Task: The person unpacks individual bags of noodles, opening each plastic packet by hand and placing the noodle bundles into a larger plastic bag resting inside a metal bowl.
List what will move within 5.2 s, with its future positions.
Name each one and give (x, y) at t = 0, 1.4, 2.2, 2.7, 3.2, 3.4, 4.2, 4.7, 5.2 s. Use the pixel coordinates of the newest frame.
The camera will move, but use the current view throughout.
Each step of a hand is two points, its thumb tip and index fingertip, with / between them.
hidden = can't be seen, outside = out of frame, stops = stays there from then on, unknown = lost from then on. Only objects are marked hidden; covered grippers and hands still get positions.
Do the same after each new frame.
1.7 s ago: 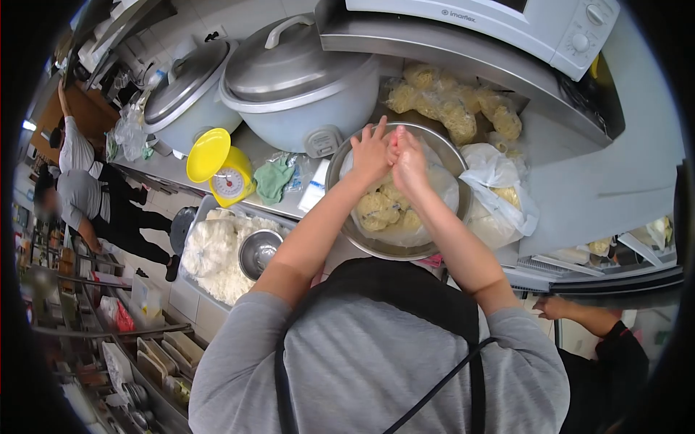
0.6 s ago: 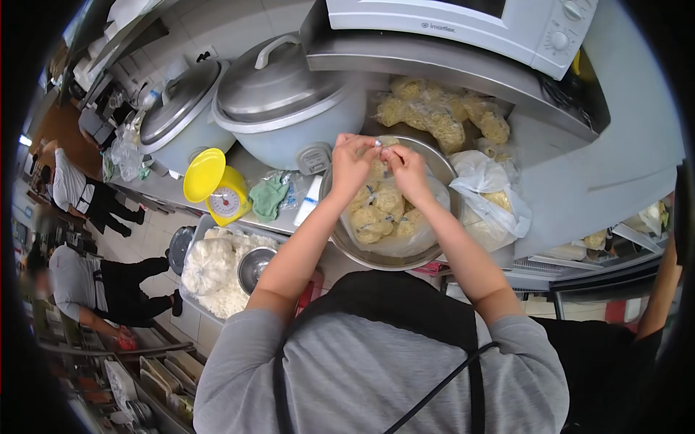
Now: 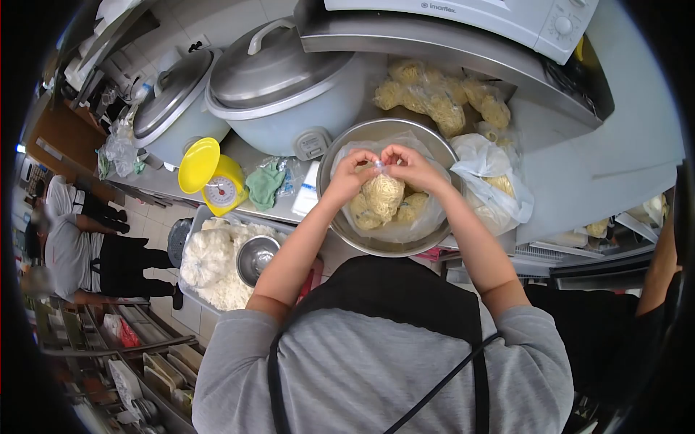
small clear bag of yellow noodles: (383, 194) (389, 158) (399, 148) stops
small clear bag of yellow noodles: (446, 115) (446, 115) (453, 107) (393, 167) (396, 171) (394, 171) (385, 156) (386, 173) (382, 168)
left hand: (379, 173)/(379, 166) (378, 130)/(377, 127) (382, 136)/(380, 133) (377, 154)/(379, 141) (370, 164)/(361, 131) (393, 162)/(374, 126) (374, 122)/(371, 136) (392, 150)/(391, 128) (387, 138)/(389, 131)
right hand: (384, 169)/(384, 164) (393, 156)/(387, 155) (467, 68)/(463, 78) (419, 147)/(429, 145) (393, 145)/(395, 142) (358, 146)/(356, 143) (379, 150)/(392, 144) (403, 124)/(395, 129) (415, 171)/(414, 168)

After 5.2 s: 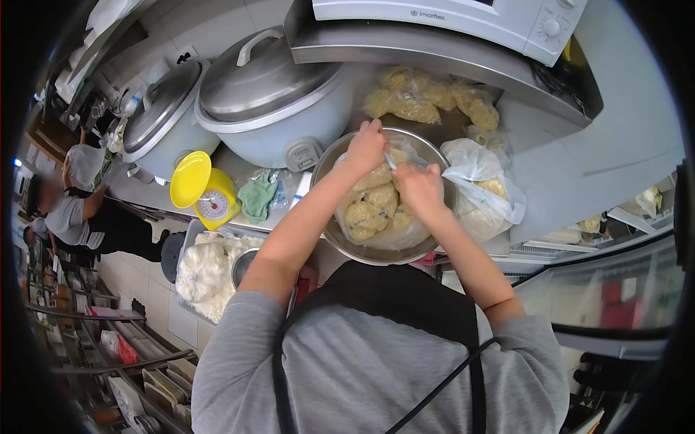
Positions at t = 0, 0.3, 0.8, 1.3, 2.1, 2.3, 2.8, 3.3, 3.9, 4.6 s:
small clear bag of yellow noodles: (375, 177) (419, 172) (405, 143) (393, 189) (375, 202) (373, 198) (384, 164) (391, 161) stops
left hand: (378, 146)/(379, 140) (413, 137)/(412, 138) (372, 138)/(372, 135) (380, 176)/(378, 170) (360, 175)/(359, 174) (364, 175)/(361, 174) (353, 229)/(354, 212) (340, 186)/(342, 183) (289, 201)/(292, 191) (401, 110)/(393, 88)
right hand: (407, 179)/(406, 176) (412, 143)/(411, 134) (376, 148)/(368, 153) (385, 164)/(386, 166) (370, 183)/(373, 179) (378, 178)/(378, 176) (394, 149)/(397, 147) (390, 220)/(395, 206) (450, 126)/(447, 117) (451, 79)/(442, 79)

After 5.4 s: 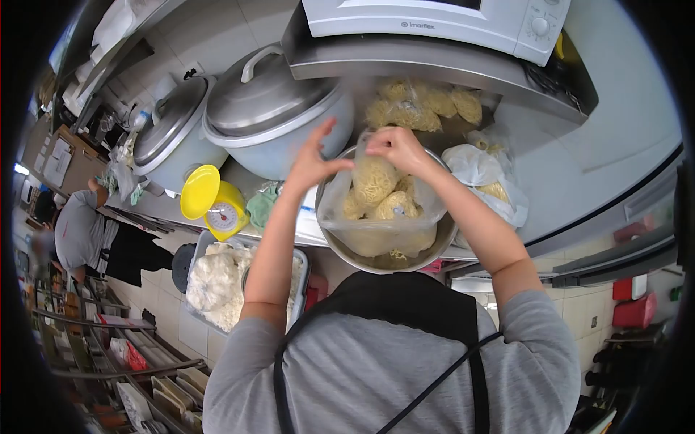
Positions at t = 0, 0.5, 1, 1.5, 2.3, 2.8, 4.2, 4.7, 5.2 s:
small clear bag of yellow noodles: (374, 178) (344, 156) (369, 170) (374, 183) (375, 177) (365, 141) (367, 192) (374, 191) (372, 198)
left hand: (352, 163)/(339, 131) (325, 139)/(335, 127) (342, 138)/(354, 142) (374, 161)/(371, 143) (390, 144)/(393, 143) (354, 137)/(352, 135) (366, 187)/(369, 171) (371, 195)/(372, 184) (371, 193)/(371, 184)
right hand: (366, 155)/(367, 149) (330, 188)/(329, 166) (361, 170)/(373, 158) (377, 128)/(370, 138) (419, 137)/(416, 133) (363, 142)/(364, 140) (362, 153)/(364, 149) (369, 112)/(366, 111) (382, 188)/(382, 184)

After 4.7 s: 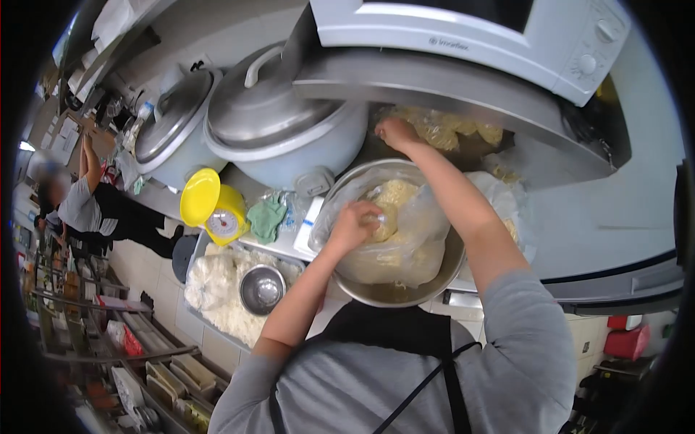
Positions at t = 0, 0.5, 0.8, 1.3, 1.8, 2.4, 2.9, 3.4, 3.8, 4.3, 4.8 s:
small clear bag of yellow noodles: (437, 132) (437, 132) (437, 132) (437, 132) (437, 132) (402, 141) (397, 131) (404, 179) (412, 204) (417, 198) (416, 200)
left hand: (375, 225)/(378, 214) (376, 223)/(377, 213) (376, 225)/(377, 213) (376, 222)/(380, 216) (385, 232)/(390, 215) (377, 169)/(376, 155) (333, 215)/(335, 210) (396, 179)/(379, 145) (414, 180)/(418, 169) (404, 164)/(406, 154) (407, 160)/(415, 150)
right hand: (383, 126)/(380, 124) (388, 220)/(389, 214) (390, 222)/(392, 218) (386, 214)/(387, 222) (384, 122)/(383, 113) (416, 123)/(417, 122) (409, 111)/(413, 121) (421, 130)/(419, 139) (427, 179)/(434, 199) (444, 186)/(448, 200) (455, 210)/(450, 199)

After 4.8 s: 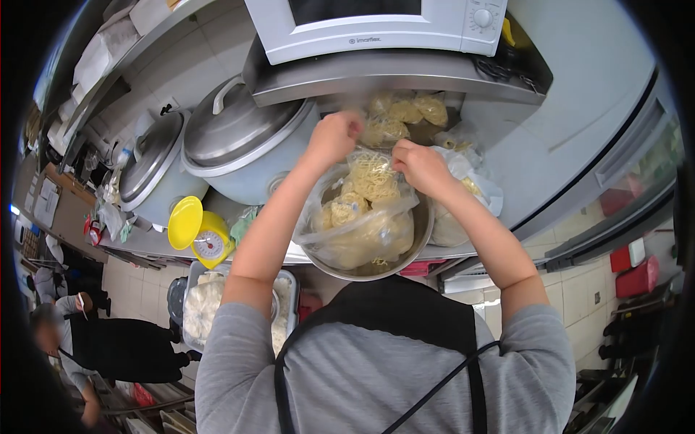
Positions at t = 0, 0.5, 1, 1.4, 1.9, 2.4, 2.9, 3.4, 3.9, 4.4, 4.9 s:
small clear bag of yellow noodles: (374, 177) (377, 178) (377, 156) (380, 167) (374, 172) (324, 158) (334, 174) (343, 184) (335, 185) (395, 137) (349, 177)
left hand: (353, 137)/(357, 128) (346, 163)/(352, 158) (335, 122)/(340, 119) (338, 137)/(342, 134) (354, 163)/(333, 123) (289, 151)/(300, 138) (315, 145)/(318, 150) (343, 164)/(342, 139) (333, 161)/(326, 155) (358, 122)/(357, 119) (338, 162)/(333, 154)
right hand: (403, 167)/(397, 160) (398, 150)/(396, 144) (398, 121)/(407, 118) (404, 131)/(408, 127) (360, 140)/(365, 138) (317, 174)/(319, 147) (324, 173)/(333, 155) (350, 131)/(342, 141) (352, 179)/(353, 174) (358, 145)/(353, 152) (343, 150)/(348, 152)

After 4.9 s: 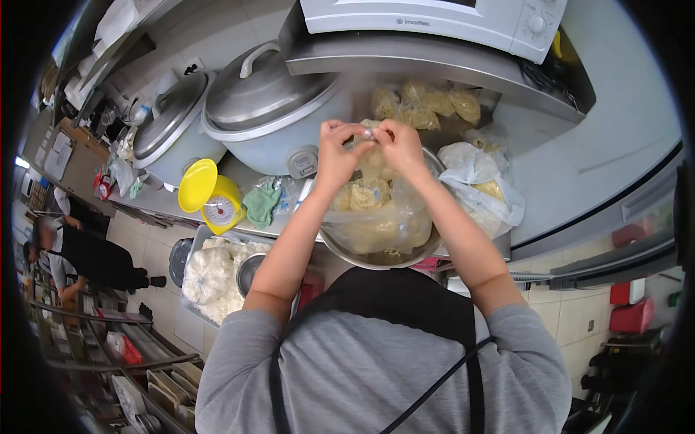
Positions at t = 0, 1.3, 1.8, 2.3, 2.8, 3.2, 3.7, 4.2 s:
small clear bag of yellow noodles: (376, 161) (364, 197) (383, 159) (386, 166) (386, 166) hidden hidden hidden
small clear bag of yellow noodles: (384, 103) (384, 103) (384, 103) (384, 103) (404, 112) (393, 134) (389, 164) (380, 162)
left hand: (368, 143)/(364, 135) (364, 175)/(361, 170) (363, 142)/(368, 138) (399, 190)/(405, 189) (337, 179)/(341, 181) (360, 109)/(350, 88) (356, 151)/(352, 143) (341, 133)/(333, 128)
right hand: (375, 132)/(379, 135) (374, 171)/(371, 161) (440, 168)/(437, 167) (415, 107)/(407, 96) (395, 76)/(398, 68) (399, 74)/(391, 80) (419, 126)/(427, 123) (425, 118)/(422, 114)

